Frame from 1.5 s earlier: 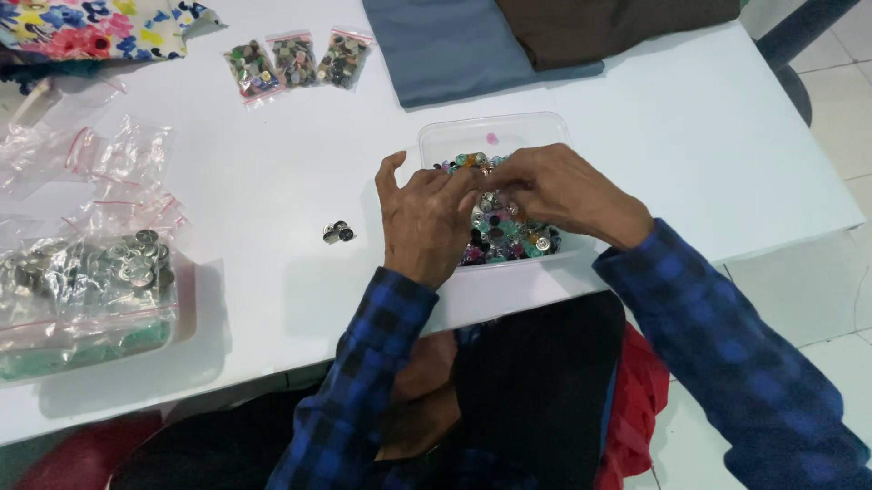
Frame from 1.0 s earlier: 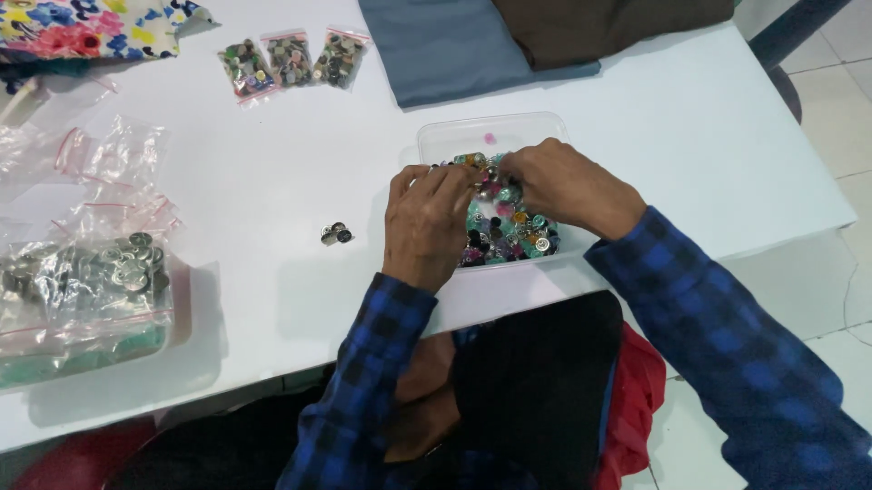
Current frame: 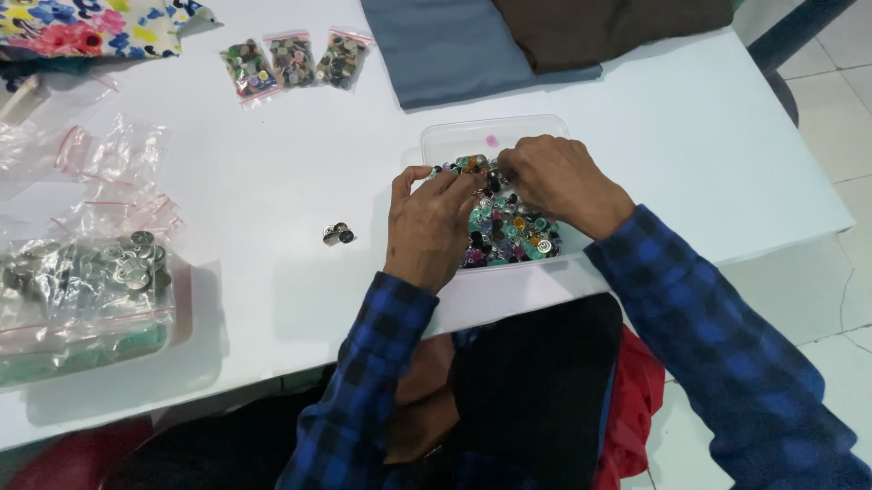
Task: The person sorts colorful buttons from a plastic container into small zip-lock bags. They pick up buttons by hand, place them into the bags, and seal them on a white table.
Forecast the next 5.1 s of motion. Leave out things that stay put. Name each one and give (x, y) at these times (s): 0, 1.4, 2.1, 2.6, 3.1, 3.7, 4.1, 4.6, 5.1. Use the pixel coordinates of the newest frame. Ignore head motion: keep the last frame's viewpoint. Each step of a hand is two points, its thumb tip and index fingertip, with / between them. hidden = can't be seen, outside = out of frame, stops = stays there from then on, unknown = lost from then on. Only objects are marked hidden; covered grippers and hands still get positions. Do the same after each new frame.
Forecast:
left hand: (472, 196)/(487, 185) (322, 274)/(317, 269) (321, 254)/(308, 240) (323, 260)/(305, 238) (443, 208)/(445, 191) (458, 199)/(469, 182) (480, 198)/(476, 180) (470, 188)/(478, 180) (468, 189)/(475, 182)
right hand: (519, 172)/(510, 175) (338, 273)/(322, 273) (332, 255)/(332, 227) (334, 253)/(346, 210) (510, 177)/(494, 173) (498, 180)/(484, 174) (486, 177)/(479, 175) (505, 160)/(484, 163) (498, 203)/(483, 211)

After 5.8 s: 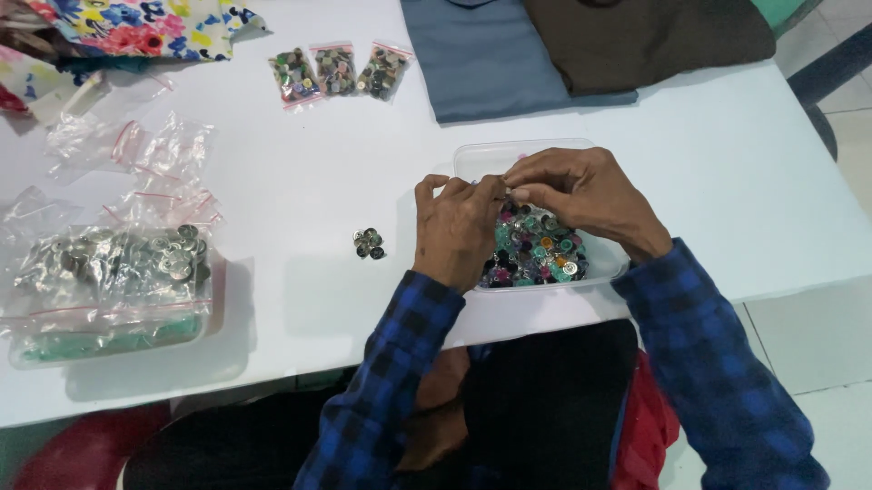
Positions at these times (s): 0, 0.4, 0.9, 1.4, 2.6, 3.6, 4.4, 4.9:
small clear zip-lock bag: hidden hidden (172, 152) (172, 152) (172, 152) (186, 166) (224, 182) (317, 239)
left hand: (494, 201)/(501, 202) (489, 206)/(495, 209) (348, 289)/(347, 282) (344, 284)/(340, 274) (294, 271)/(293, 258) (271, 290)/(231, 261) (266, 262)/(238, 246) (305, 262)/(302, 242)
right hand: (517, 194)/(507, 184) (518, 197)/(513, 178) (372, 286)/(367, 285) (370, 281)/(371, 256) (332, 269)/(329, 262) (213, 164)/(187, 155) (250, 181)/(239, 180) (333, 216)/(300, 200)

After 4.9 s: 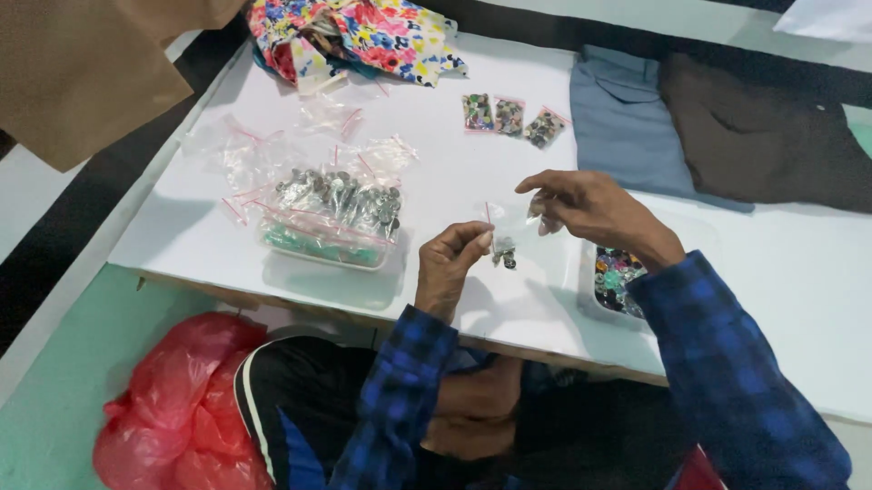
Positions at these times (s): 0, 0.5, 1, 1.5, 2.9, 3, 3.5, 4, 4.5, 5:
small clear zip-lock bag: (512, 222) (501, 193) (515, 223) (531, 247) (512, 296) (511, 296) (483, 281) (478, 275) (474, 273) (475, 267)
left hand: (492, 236)/(490, 223) (509, 217)/(490, 218) (501, 230)/(494, 226) (508, 257)/(511, 251) (500, 294)/(493, 290) (503, 282)/(491, 280) (474, 271)/(471, 252) (468, 263)/(467, 244) (457, 259)/(459, 250) (465, 254)/(463, 242)
right hand: (541, 208)/(517, 191) (529, 203)/(537, 181) (532, 228)/(542, 206) (554, 265)/(533, 269) (535, 297)/(520, 287) (532, 287)/(522, 279) (528, 248)/(509, 237) (529, 250)/(514, 242) (526, 245)/(515, 242) (530, 242)/(521, 238)

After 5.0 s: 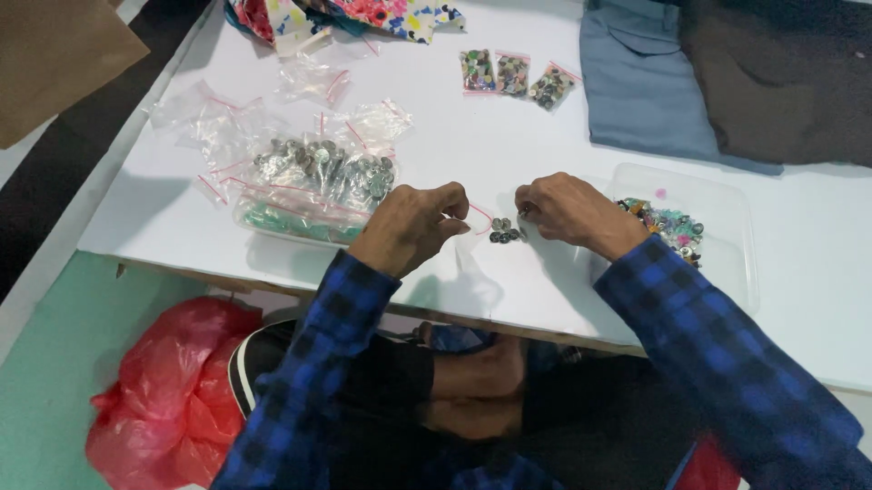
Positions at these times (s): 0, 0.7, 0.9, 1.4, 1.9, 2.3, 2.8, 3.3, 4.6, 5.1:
small clear zip-lock bag: (471, 242) (480, 236) (470, 236) (469, 236) (475, 236) (466, 235) (472, 233) (461, 230) (487, 199) (474, 196)
bunch of dark metallic buttons: (504, 231) (504, 231) (504, 231) (504, 231) (504, 231) (499, 234) (498, 209) (458, 241) (481, 217) (480, 216)
left hand: (460, 228)/(458, 215) (474, 221)/(475, 206) (458, 221)/(459, 206) (457, 220)/(459, 205) (466, 223)/(466, 208) (457, 220)/(455, 208) (459, 221)/(461, 209) (449, 217)/(448, 207) (490, 180)/(466, 151) (482, 165)/(470, 165)
right hand: (532, 213)/(523, 208) (504, 211)/(494, 208) (527, 214)/(521, 213) (523, 232)/(516, 232) (500, 211)/(487, 202) (507, 237)/(493, 232) (503, 199)/(493, 197) (506, 219)/(490, 214) (487, 187)/(505, 142) (496, 176)/(493, 166)

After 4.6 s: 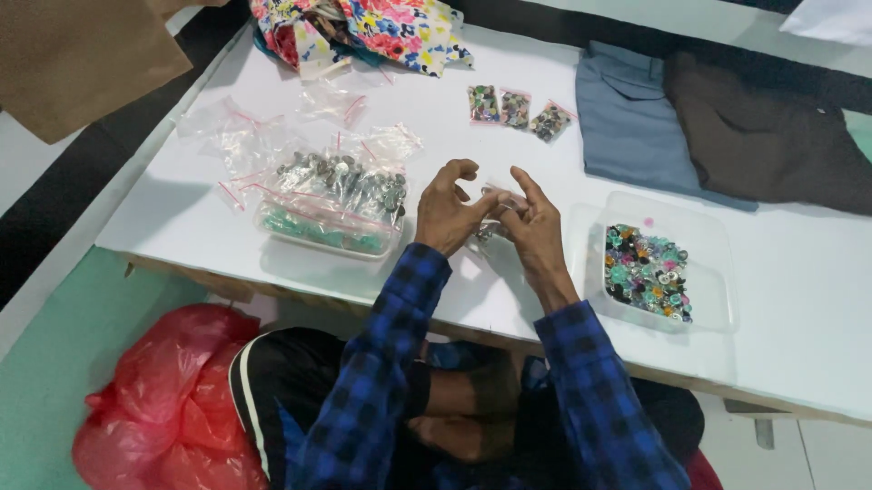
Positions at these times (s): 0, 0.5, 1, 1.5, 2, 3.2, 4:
small clear zip-lock bag: (493, 215) (479, 215) (469, 194) (490, 190) (481, 190) (337, 190) (285, 180)
bunch of dark metallic buttons: (484, 235) (478, 231) (473, 212) (503, 191) (492, 193) (343, 187) (287, 177)
left hand: (496, 198)/(476, 171) (488, 186)/(477, 186) (452, 161)/(448, 171) (467, 174)/(456, 167) (486, 190)/(456, 167) (293, 188)/(288, 213) (261, 178)/(268, 174)
right hand: (495, 203)/(511, 165) (500, 197)/(497, 188) (487, 195)/(490, 184) (500, 195)/(520, 171) (499, 193)/(513, 173) (351, 144)/(351, 129) (290, 165)/(288, 156)

